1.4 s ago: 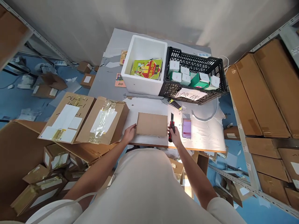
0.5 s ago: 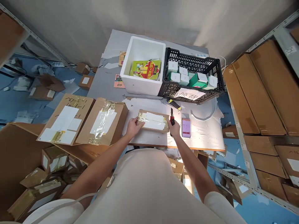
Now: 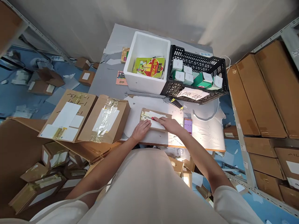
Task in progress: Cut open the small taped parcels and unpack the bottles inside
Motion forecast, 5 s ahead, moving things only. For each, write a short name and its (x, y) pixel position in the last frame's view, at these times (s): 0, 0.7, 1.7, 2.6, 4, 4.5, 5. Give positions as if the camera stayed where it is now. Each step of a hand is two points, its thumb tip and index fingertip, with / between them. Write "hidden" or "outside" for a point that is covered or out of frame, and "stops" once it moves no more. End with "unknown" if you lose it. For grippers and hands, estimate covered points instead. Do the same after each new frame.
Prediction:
red and black utility knife: (158, 119) (155, 120) (182, 132) (181, 132) (181, 128) (182, 132) (179, 134)
left hand: (149, 128)/(153, 125) (148, 129)/(152, 126) (157, 131)/(156, 114) stops
right hand: (166, 125)/(155, 118) (161, 124)/(150, 119) (183, 134)/(182, 127) (182, 133)/(180, 126) (181, 131)/(178, 125) (180, 132)/(176, 125) (179, 135)/(176, 127)

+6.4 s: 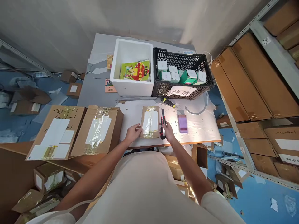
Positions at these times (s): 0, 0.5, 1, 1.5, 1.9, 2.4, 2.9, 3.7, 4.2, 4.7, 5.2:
red and black utility knife: (163, 124) (161, 139) (169, 119) (171, 129) (171, 129) (170, 128) (171, 129) (171, 133) (175, 125) (167, 121) (170, 129)
left hand: (141, 129)/(140, 123) (148, 113)/(147, 107) (139, 128)/(130, 123) (151, 133)/(147, 114) (151, 133)/(147, 114) (152, 132)/(147, 114) (152, 132)/(147, 114) (152, 132)/(147, 115) (151, 133)/(149, 119) (147, 139)/(148, 130) (145, 139)/(146, 128)
right hand: (164, 124)/(163, 124) (163, 137)/(162, 137) (169, 119)/(169, 119) (173, 131)/(171, 122) (172, 132)/(171, 123) (171, 132)/(170, 123) (173, 130)/(169, 124) (172, 135)/(167, 129) (176, 131)/(178, 124) (164, 123)/(165, 115) (157, 108)/(161, 104)

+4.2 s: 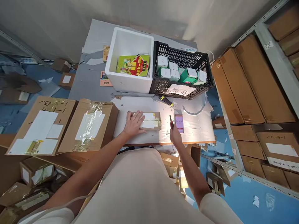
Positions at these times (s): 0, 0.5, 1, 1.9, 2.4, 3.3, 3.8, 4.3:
red and black utility knife: (171, 124) (164, 120) (164, 128) stops
left hand: (147, 132)/(145, 117) (142, 137)/(144, 128) (140, 137)/(142, 126) (128, 128)/(134, 109) (137, 124)/(140, 110) (134, 133)/(133, 109) unknown
right hand: (172, 131)/(175, 124) (161, 122)/(163, 114) (155, 106)/(158, 103) (156, 140)/(150, 131) (148, 124)/(147, 120) (161, 122)/(158, 115) (155, 125)/(151, 118) (153, 125)/(149, 118)

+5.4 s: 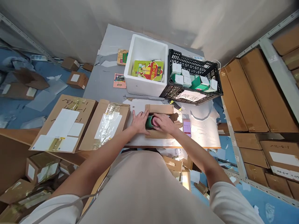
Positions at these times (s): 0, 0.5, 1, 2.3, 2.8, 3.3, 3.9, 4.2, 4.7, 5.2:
small taped cardboard parcel: (159, 122) (160, 122) (159, 122) (157, 103) stops
green bottle carton: (150, 123) (153, 121) (149, 124) (156, 132) (156, 133) (155, 131) (159, 132) (168, 139) stops
pink bottle: (155, 121) (160, 118) (150, 121) (156, 131) (157, 131) (159, 130) (173, 119) (158, 112) (165, 117) (167, 118)
left hand: (150, 134)/(149, 111) (150, 135)/(149, 112) (150, 134)/(148, 112) (154, 143)/(153, 120) (157, 137)/(157, 124) (157, 136)/(157, 125) (161, 142)/(155, 120) (162, 132)/(160, 118) (156, 130)/(156, 118) (147, 128)/(157, 126)
right hand: (153, 128)/(152, 120) (157, 127)/(163, 111) (151, 130)/(145, 118) (157, 138)/(151, 129) (158, 134)/(160, 131) (158, 134)/(161, 124) (190, 131)/(189, 122) (172, 129)/(169, 116) (178, 104)/(178, 98) (185, 111)/(181, 97)

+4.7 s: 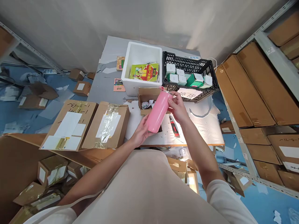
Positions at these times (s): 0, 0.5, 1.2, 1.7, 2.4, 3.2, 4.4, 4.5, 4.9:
green bottle carton: (159, 129) (159, 129) (159, 129) (159, 129) (159, 129) (149, 127) (154, 127) stops
pink bottle: (158, 112) (159, 113) (158, 113) (160, 117) (164, 115) (155, 124) (154, 128) stops
left hand: (150, 125)/(151, 115) (142, 123)/(153, 122) (147, 129)/(149, 122) (144, 125)/(160, 133) (143, 125)/(155, 129) (156, 132)/(152, 120) (156, 136)/(152, 123) (156, 134)/(152, 122) (155, 134)/(153, 121)
right hand: (169, 99)/(170, 94) (174, 104)/(171, 92) (173, 103)/(172, 91) (178, 99)/(176, 97) (179, 107)/(175, 97) (161, 129)/(158, 122) (160, 133)/(162, 122) (156, 136)/(155, 127) (154, 135)/(151, 124)

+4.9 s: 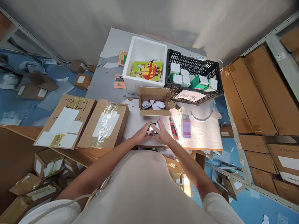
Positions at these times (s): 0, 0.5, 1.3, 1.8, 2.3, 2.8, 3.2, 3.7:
small taped cardboard parcel: (155, 103) (155, 101) (155, 103) (155, 101) (154, 111) (152, 122) (152, 122) (153, 126)
green bottle carton: (152, 129) (153, 128) (198, 77) (198, 75) (200, 71) stops
left hand: (153, 136)/(153, 123) (140, 113)/(142, 105) (141, 119)/(144, 107) (145, 115)/(146, 105) unknown
right hand: (152, 137)/(150, 125) (153, 132)/(152, 124) (202, 68)/(206, 69) (202, 70)/(209, 66) unknown

